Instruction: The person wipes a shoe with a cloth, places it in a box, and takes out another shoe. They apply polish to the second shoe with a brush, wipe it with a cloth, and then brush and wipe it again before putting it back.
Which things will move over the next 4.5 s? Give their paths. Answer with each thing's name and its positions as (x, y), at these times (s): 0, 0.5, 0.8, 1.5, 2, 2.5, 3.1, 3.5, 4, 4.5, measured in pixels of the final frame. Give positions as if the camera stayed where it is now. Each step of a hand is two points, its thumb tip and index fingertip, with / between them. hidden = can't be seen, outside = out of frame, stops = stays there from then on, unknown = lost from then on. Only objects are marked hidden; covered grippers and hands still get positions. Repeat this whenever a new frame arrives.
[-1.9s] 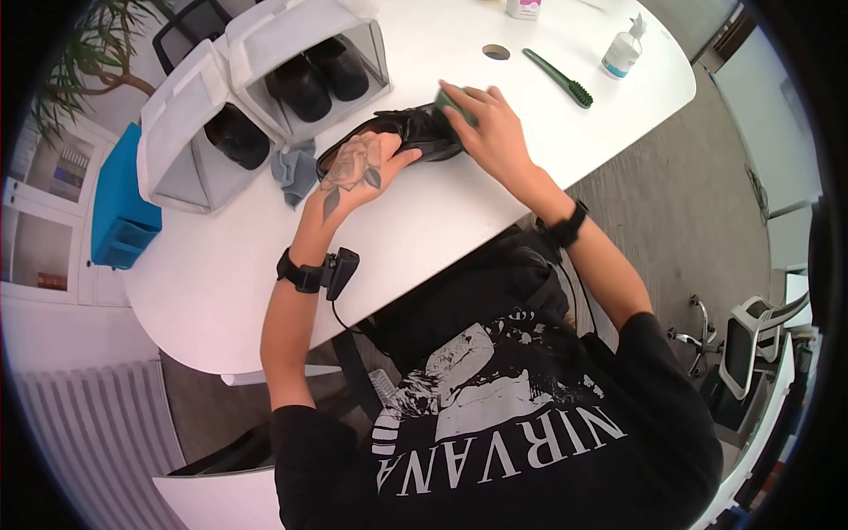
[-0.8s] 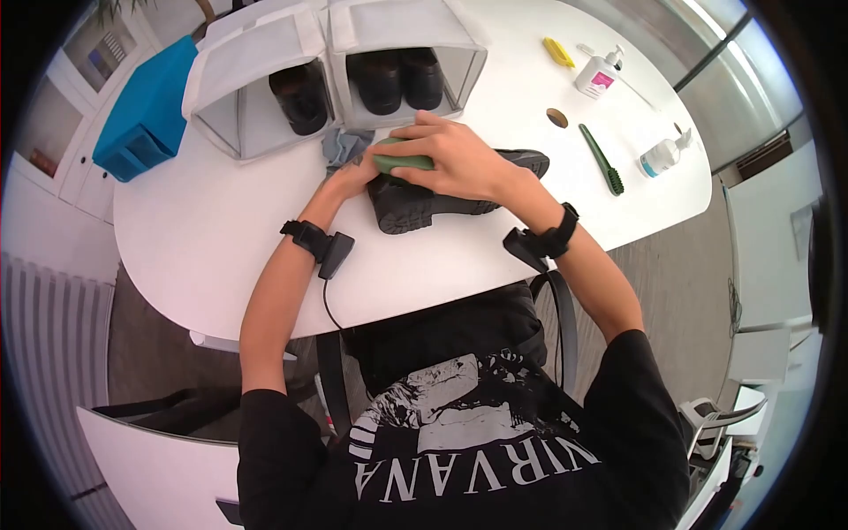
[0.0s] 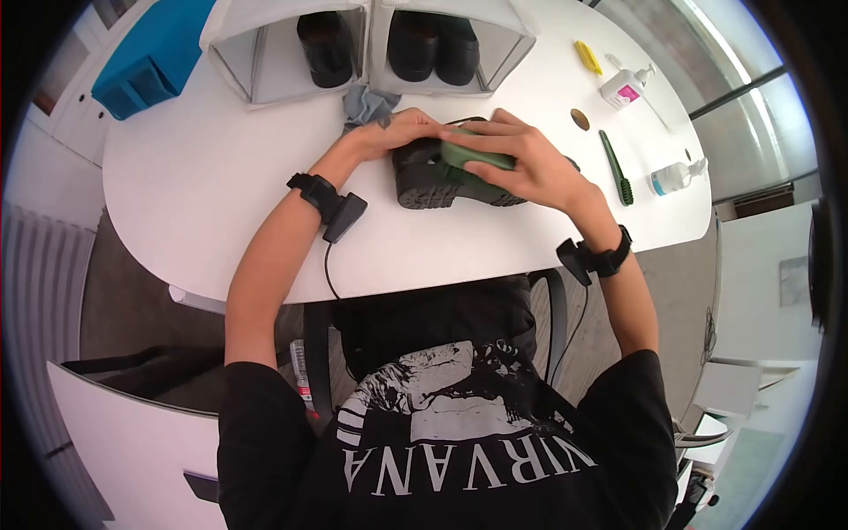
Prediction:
black leather lace-up shoe: (453, 179) (433, 197) (500, 160) (471, 167) (478, 171) (478, 171) (478, 171) (473, 165) (400, 126) (402, 131)
wide green shoe brush: (477, 152) (436, 160) (402, 158) (552, 142) (593, 177) (589, 188) (590, 185) (623, 183) stops
blue-grey cloth: (368, 107) (368, 107) (368, 107) (368, 107) (368, 107) (376, 109) (428, 79) (501, 102) (384, 82) (398, 81)
left hand: (445, 130)/(448, 149) (437, 133)/(434, 149) (435, 127)/(433, 143) (455, 130)/(445, 151) (420, 105)/(411, 94) (352, 116)/(374, 93) (406, 90)/(425, 76) (474, 98)/(491, 88) (372, 83)/(377, 68) (403, 94)/(388, 86)
right hand: (467, 172)/(439, 141) (431, 180)/(396, 153) (398, 179)/(368, 156) (536, 153)/(524, 120) (601, 156)/(600, 156) (604, 167)/(604, 167) (605, 180)/(605, 171) (553, 179)/(547, 142) (479, 148)/(475, 106) (474, 164)/(469, 123)

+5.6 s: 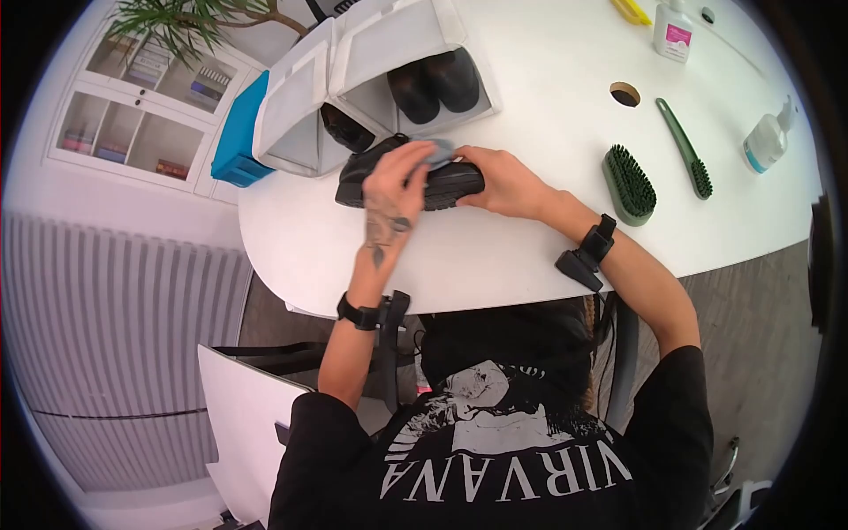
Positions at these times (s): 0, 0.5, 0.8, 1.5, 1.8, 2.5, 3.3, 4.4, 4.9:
black leather lace-up shoe: (432, 183) (428, 179) (410, 175) (422, 174) (422, 174) (396, 190) (429, 175) (403, 176) (418, 183)
blue-grey cloth: (436, 152) (425, 152) (344, 170) (394, 159) (394, 162) (321, 202) (360, 179) (443, 196) (407, 173)
left hand: (418, 165)/(422, 145) (408, 167)/(420, 150) (337, 177)/(339, 164) (393, 179)/(391, 162) (395, 182)/(398, 166) (318, 202)/(327, 191) (361, 173)/(361, 152) (424, 218)/(445, 203) (388, 190)/(408, 167)
right hand: (464, 202)/(453, 159) (461, 200)/(453, 157) (460, 194)/(451, 157) (459, 192)/(457, 159) (459, 192)/(455, 160) (478, 179)/(441, 160) (482, 178)/(471, 125) (462, 200)/(444, 164) (460, 198)/(446, 167)

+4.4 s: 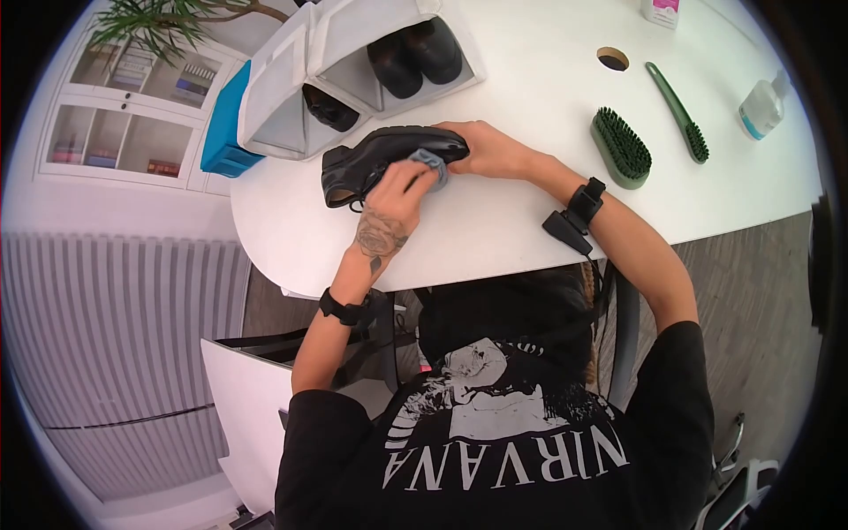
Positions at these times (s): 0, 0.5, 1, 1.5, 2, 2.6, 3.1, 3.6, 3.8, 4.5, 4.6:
black leather lace-up shoe: (390, 151) (406, 157) (410, 164) (390, 161) (395, 162) (392, 162) (397, 161) (405, 160) (374, 162) (416, 163) (419, 165)
blue-grey cloth: (429, 167) (391, 146) (402, 140) (337, 166) (340, 167) (332, 167) (339, 166) (384, 146) (431, 131) (410, 140) (412, 140)
left hand: (411, 190)/(431, 174) (373, 164)/(390, 140) (386, 158)/(401, 132) (330, 184)/(332, 160) (329, 180)/(339, 154) (324, 182)/(331, 156) (332, 177)/(345, 152) (376, 161)/(388, 138) (424, 161)/(439, 142) (413, 155)/(418, 130) (415, 155)/(422, 130)

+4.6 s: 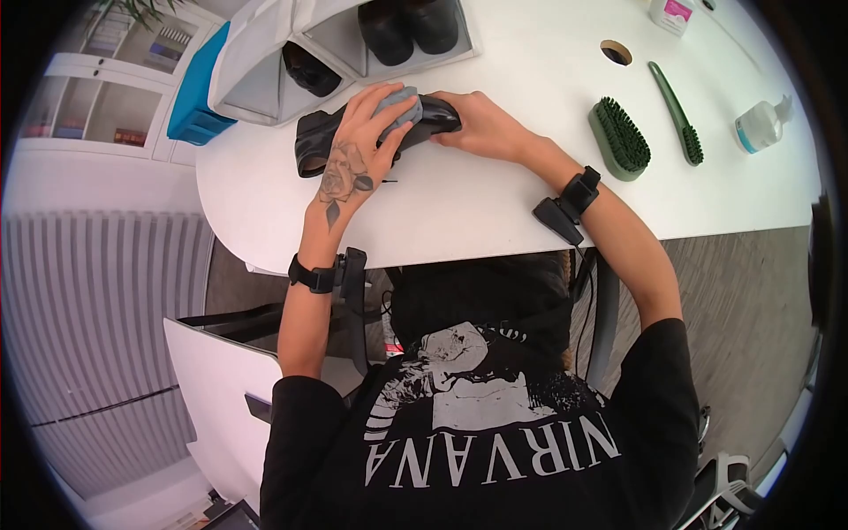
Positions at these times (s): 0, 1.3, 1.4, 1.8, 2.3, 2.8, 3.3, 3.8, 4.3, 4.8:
black leather lace-up shoe: (404, 135) (399, 125) (407, 125) (383, 128) (386, 128) (354, 128) (358, 131) (384, 125) (392, 127) (404, 124)
blue-grey cloth: (401, 107) (387, 123) (405, 120) (338, 133) (332, 117) (439, 119) (438, 114) (334, 142) (360, 120) (396, 118)
left hand: (403, 123)/(415, 98) (378, 118)/(397, 101) (393, 117)/(411, 100) (329, 131)/(338, 115) (341, 108)/(324, 91) (445, 124)/(448, 103) (442, 131)/(454, 113) (329, 138)/(329, 124) (358, 112)/(354, 100) (398, 110)/(404, 96)

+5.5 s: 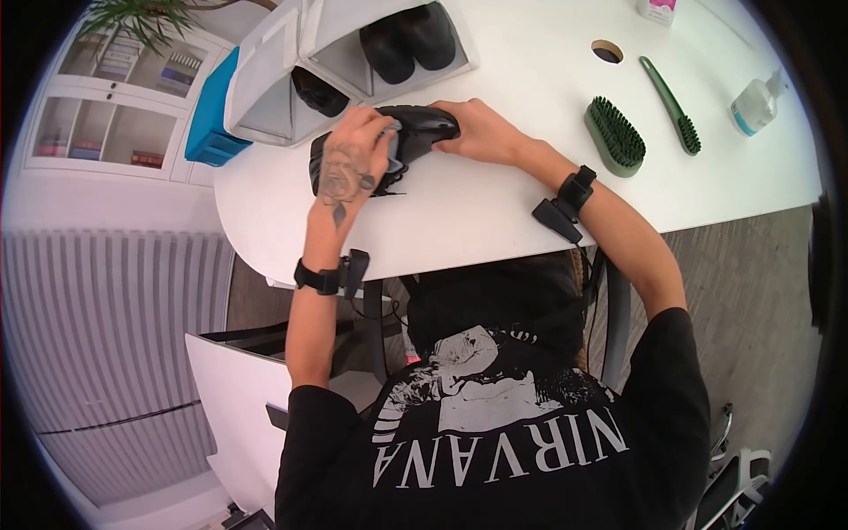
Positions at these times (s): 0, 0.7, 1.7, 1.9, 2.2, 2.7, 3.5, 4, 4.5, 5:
black leather lace-up shoe: (403, 139) (352, 143) (374, 142) (381, 141) (389, 141) (406, 140) (346, 149) (405, 155) (403, 165) (419, 142)
blue-grey cloth: (392, 140) hidden (301, 184) (320, 143) (337, 142) (395, 120) (433, 116) (418, 127) (427, 125) (419, 124)
left hand: (386, 132)/(387, 119) (436, 132)/(443, 122) (304, 168)/(300, 163) (324, 140)/(313, 128) (340, 141)/(327, 125) (395, 121)/(397, 104) (432, 116)/(431, 104) (428, 123)/(429, 110) (416, 126)/(433, 111) (405, 129)/(425, 112)
right hand: (437, 146)/(430, 118) (443, 150)/(436, 123) (440, 148)/(429, 119) (438, 148)/(429, 118) (437, 153)/(428, 120) (439, 153)/(436, 128) (443, 153)/(441, 129) (444, 154)/(439, 130) (444, 153)/(440, 134) (443, 155)/(442, 137)

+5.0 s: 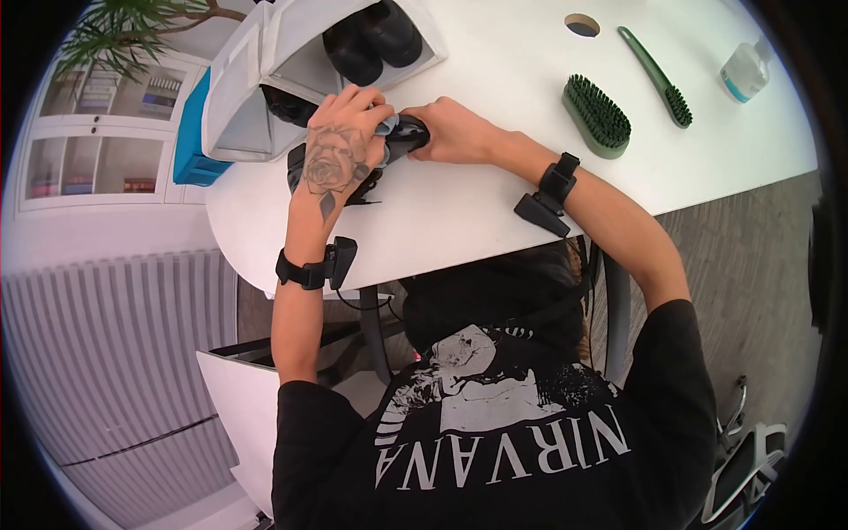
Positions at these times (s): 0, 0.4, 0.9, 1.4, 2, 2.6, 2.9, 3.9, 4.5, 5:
black leather lace-up shoe: (390, 146) (382, 149) (351, 154) stops
blue-grey cloth: (386, 129) (370, 138) (290, 192) (288, 180) (301, 168) (304, 146) (302, 155) (286, 170) (286, 177) (294, 166)
left hand: (372, 135)/(390, 115) (356, 135)/(371, 117) (295, 184)/(288, 166) (279, 193)/(290, 164) (302, 169)/(303, 151) (309, 148)/(307, 136) (303, 155)/(302, 144) (295, 169)/(292, 153) (292, 176)/(286, 164) (298, 162)/(292, 153)
right hand: (416, 156)/(414, 137) (415, 156)/(409, 136) (416, 156)/(403, 131) stops

